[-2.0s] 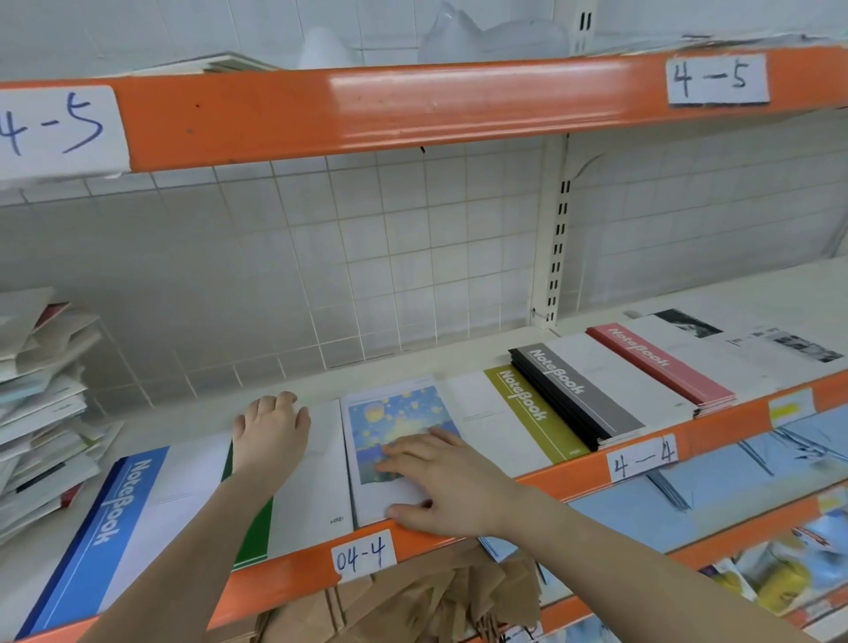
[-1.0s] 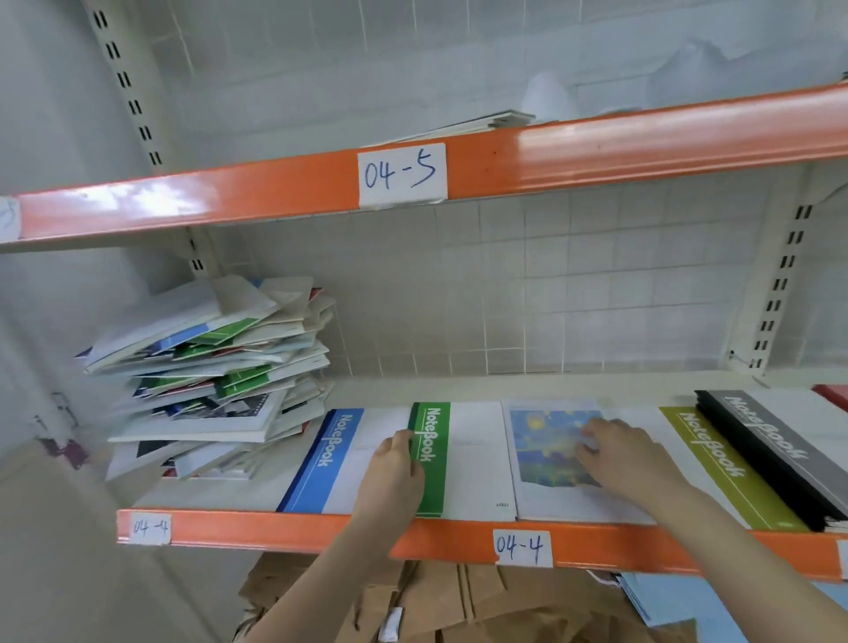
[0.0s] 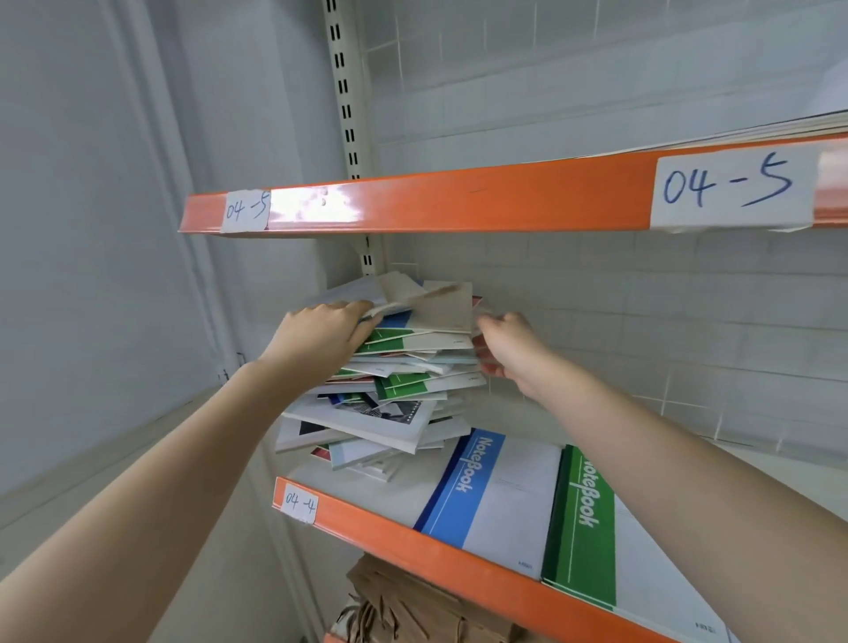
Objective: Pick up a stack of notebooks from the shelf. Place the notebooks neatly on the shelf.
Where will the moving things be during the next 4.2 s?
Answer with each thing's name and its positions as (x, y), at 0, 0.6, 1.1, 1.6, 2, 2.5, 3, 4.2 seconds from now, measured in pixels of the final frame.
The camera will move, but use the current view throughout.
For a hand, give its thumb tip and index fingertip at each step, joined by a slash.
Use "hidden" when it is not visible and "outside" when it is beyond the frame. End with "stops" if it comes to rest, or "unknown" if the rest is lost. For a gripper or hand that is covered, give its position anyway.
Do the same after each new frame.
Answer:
pale blue fine Day notebook: (358, 294) (358, 309) (373, 310) (420, 334) (450, 341) (517, 384) (641, 473) outside
small blue and white notebook: hidden hidden hidden (504, 364) (531, 376) (445, 378) (519, 412) (780, 515)
green and white notebook: (428, 326) (453, 318) (482, 346) (536, 361) (556, 376) (652, 460) (823, 609) (740, 525)
left hand: (379, 308)/(371, 297) (421, 335)/(415, 327) (461, 324)/(448, 312) (334, 324)/(345, 327) (371, 325)/(365, 307) (419, 362)/(423, 368) (543, 434)/(569, 425) (728, 542)/(720, 522)
right hand: (478, 317)/(477, 329) (487, 333)/(480, 338) (481, 340)/(490, 336) (509, 330)/(514, 340) (522, 349)/(530, 334) (601, 419)/(607, 413) (743, 516)/(742, 492) outside

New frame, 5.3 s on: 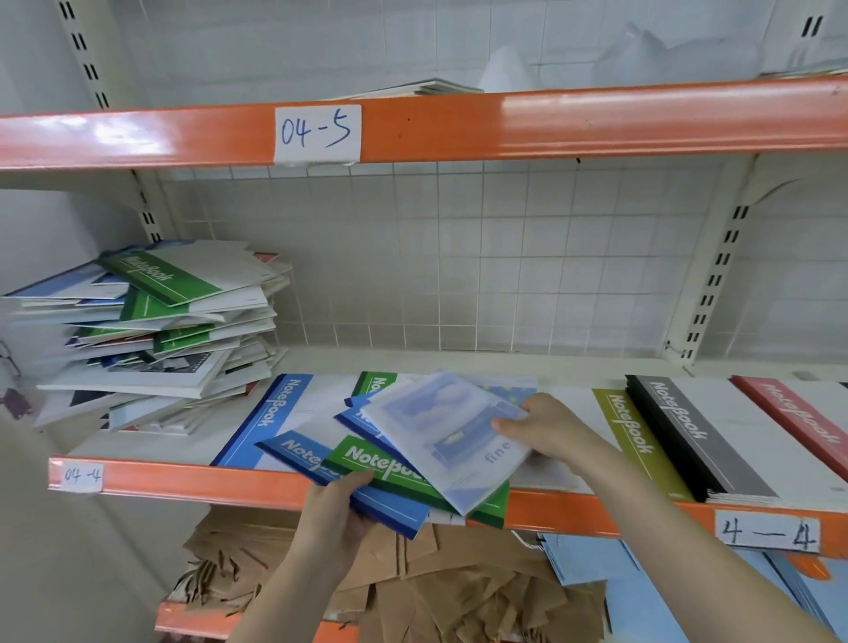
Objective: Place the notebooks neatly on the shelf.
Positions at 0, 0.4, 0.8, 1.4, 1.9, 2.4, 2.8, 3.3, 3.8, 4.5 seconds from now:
pale blue fine Day notebook: (448, 435) (434, 423) (441, 406) (504, 415) (489, 424) (497, 416) (513, 421) stops
small blue and white notebook: (371, 427) (368, 445) (356, 443) (313, 439) (314, 433) (339, 409) (384, 388) (421, 396) (410, 398) (308, 412)
green and white notebook: (404, 475) (443, 504) (401, 530) (344, 530) (347, 522) (372, 501) (416, 498) (415, 499) (233, 540) (103, 609)
blue and white notebook: (331, 477) (327, 483) (265, 446) (200, 448) (202, 445) (229, 417) (269, 385) (297, 399) (128, 471) outside
blue and white notebook: hidden hidden hidden hidden hidden hidden hidden hidden (274, 408) (160, 461)
left hand: (375, 473)/(360, 453) (369, 477)/(354, 462) (358, 479)/(348, 459) (296, 473)/(286, 449) (301, 466)/(287, 444) (326, 446)/(314, 429) (364, 432)/(352, 407) (365, 437)/(371, 431) (186, 512)/(187, 504) (41, 588)/(66, 569)
right hand: (493, 420)/(512, 432) (475, 402)/(489, 412) (486, 391)/(492, 402) (540, 414)/(536, 421) (491, 445)/(499, 409) (487, 441)/(486, 418) (448, 386)/(443, 386) (478, 420)/(473, 417) (445, 404)/(446, 394) (315, 440)/(330, 431)

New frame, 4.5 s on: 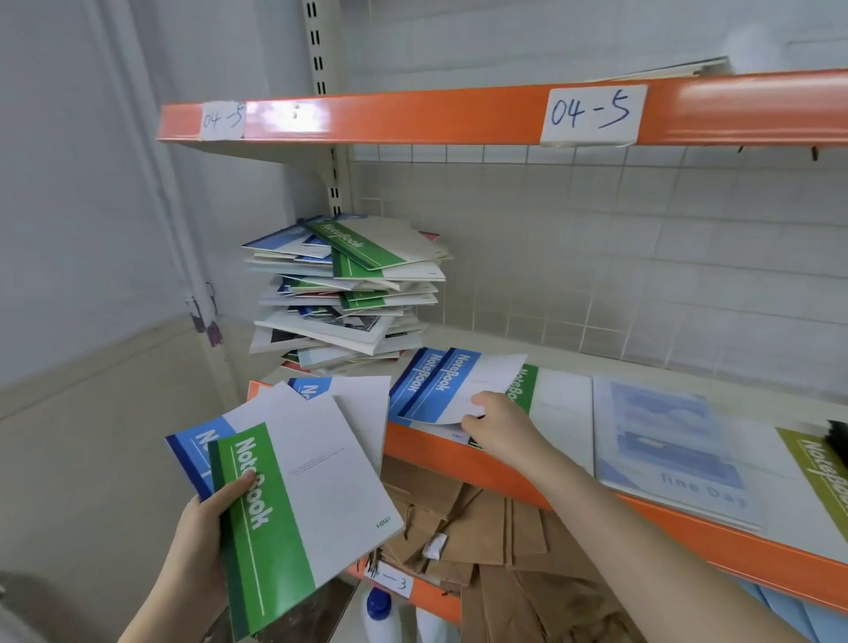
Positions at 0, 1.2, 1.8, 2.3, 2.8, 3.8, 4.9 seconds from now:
small blue and white notebook: (464, 386) (443, 370) hidden hidden hidden hidden hidden
green and white notebook: (302, 510) (339, 497) (490, 485) (592, 407) (546, 414) (553, 403) (535, 381)
blue and white notebook: (225, 431) (273, 409) (389, 392) (426, 416) (383, 414) (387, 426) (614, 402)
blue and white notebook: (347, 402) (394, 396) (495, 372) (483, 388) (440, 391) (449, 402) (467, 417)
left hand: (267, 480)/(277, 471) (312, 467)/(312, 460) (395, 428)/(413, 430) (398, 387)/(398, 387) (353, 388)/(351, 388) (354, 398)/(353, 395) (479, 444)/(462, 399)
right hand: (470, 414)/(479, 408) (435, 393)/(431, 400) (510, 418)/(527, 386) (620, 394)/(626, 372) (576, 410)/(581, 409) (505, 443)/(509, 407) (667, 383)/(656, 387)

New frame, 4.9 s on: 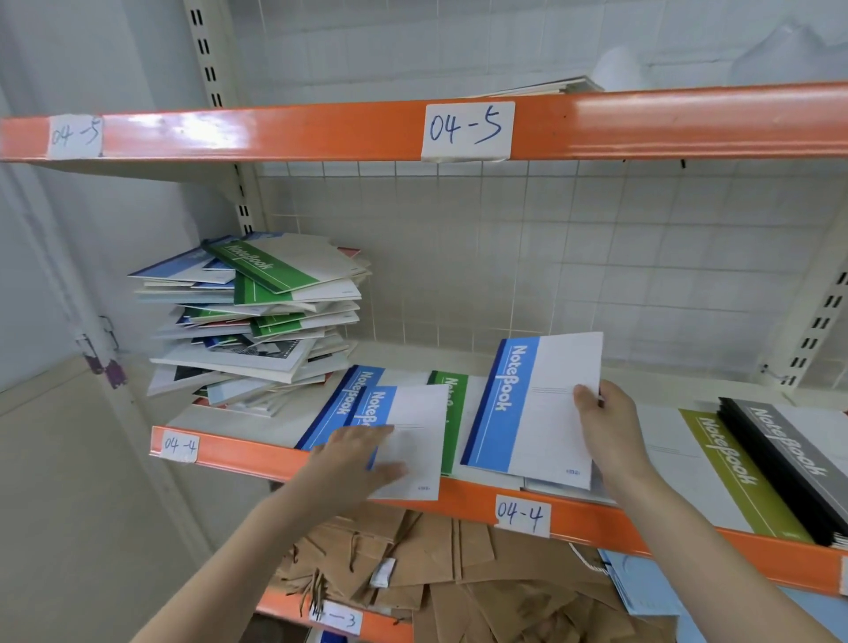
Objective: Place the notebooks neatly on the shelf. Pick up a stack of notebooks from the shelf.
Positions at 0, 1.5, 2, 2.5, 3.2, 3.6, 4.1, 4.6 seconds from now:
blue and white notebook: (534, 406) (479, 402) (373, 414) (372, 402) (353, 405) stops
blue and white notebook: (395, 437) (368, 411) hidden hidden hidden hidden hidden hidden
blue and white notebook: (179, 266) (179, 266) (179, 266) (179, 266) (179, 266) (179, 266) (179, 266) (200, 269)
green and white notebook: (285, 261) (285, 261) (285, 261) (285, 261) (285, 261) (285, 261) (297, 259) (341, 266)
green and white notebook: hidden hidden hidden hidden hidden (310, 294) (317, 291) (361, 298)
left hand: (407, 465)/(390, 419) (388, 473)/(385, 434) (324, 437)/(341, 418) (354, 429)/(360, 410) (348, 402)/(356, 398) (239, 272)/(233, 259) (283, 273)/(277, 283) (283, 283)/(264, 260)
right hand: (579, 381)/(571, 387) (520, 372)/(512, 382) (404, 405)/(414, 404) (380, 428)/(381, 418) (397, 350)/(390, 342) (357, 261)/(368, 281) (341, 275)/(348, 284) (386, 276)/(391, 283)

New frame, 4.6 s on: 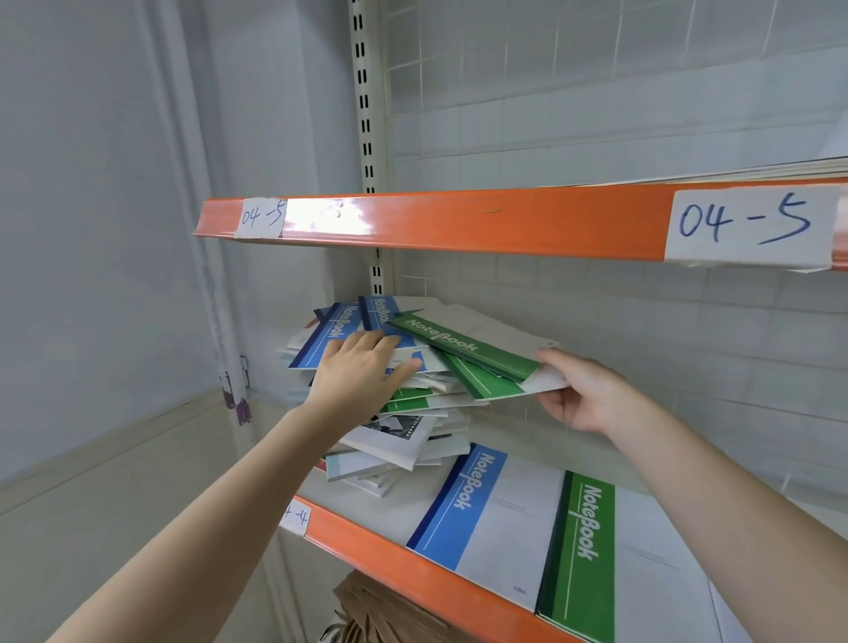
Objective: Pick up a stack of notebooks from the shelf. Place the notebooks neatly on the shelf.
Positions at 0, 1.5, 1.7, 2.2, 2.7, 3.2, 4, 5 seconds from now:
blue and white notebook: (338, 334) (489, 470) (545, 519) (620, 608) (463, 515) (488, 514) (532, 510) (532, 510)
green and white notebook: (477, 342) (598, 462) (668, 495) (751, 551) (736, 540) (718, 534) (661, 536) (587, 592)
green and white notebook: (497, 381) (560, 499) (617, 526) (693, 617) (689, 588) (665, 575) (620, 601) outside
pair of green and blue notebooks: hidden (512, 420) (567, 454) (628, 542) (631, 538) (612, 530) (571, 564) (489, 585)
left hand: (417, 358)/(398, 329) (551, 526)/(563, 557) (680, 610)/(668, 607) (561, 595)/(563, 562) (393, 526)/(389, 502) (432, 530)/(422, 505) (546, 569)/(546, 566) outside/(549, 606)
right hand: (527, 358)/(534, 367) (626, 530)/(615, 509) (688, 560)/(672, 532) outside/(781, 588) (794, 615)/(792, 591) (761, 600)/(760, 575) (720, 618)/(703, 577) (705, 584)/(702, 616)

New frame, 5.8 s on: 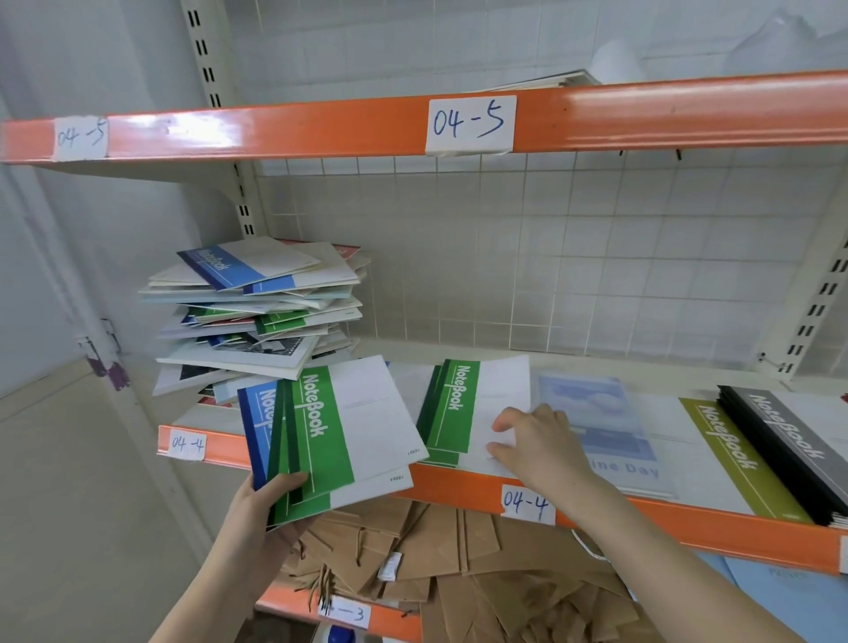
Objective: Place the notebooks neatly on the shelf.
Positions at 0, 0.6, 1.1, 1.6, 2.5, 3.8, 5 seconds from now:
green and white notebook: (477, 411) (473, 407) (470, 409) (474, 413) (495, 388) hidden hidden
green and white notebook: (358, 422) (343, 429) (337, 435) (334, 444) (410, 434) (468, 408) (476, 409)
pair of green and blue notebooks: (281, 451) (262, 454) (259, 461) (254, 468) (344, 484) (324, 479) (328, 473)
left hand: (310, 474)/(307, 461) (298, 479)/(291, 469) (292, 487)/(287, 475) (288, 499)/(282, 482) (347, 484)/(350, 473) (299, 506)/(295, 497) (301, 498)/(300, 489)
right hand: (490, 436)/(494, 417) (447, 440)/(455, 410) (444, 458)/(451, 417) (401, 451)/(391, 429) (444, 419)/(451, 382) (411, 443)/(425, 411) (400, 425)/(402, 429)

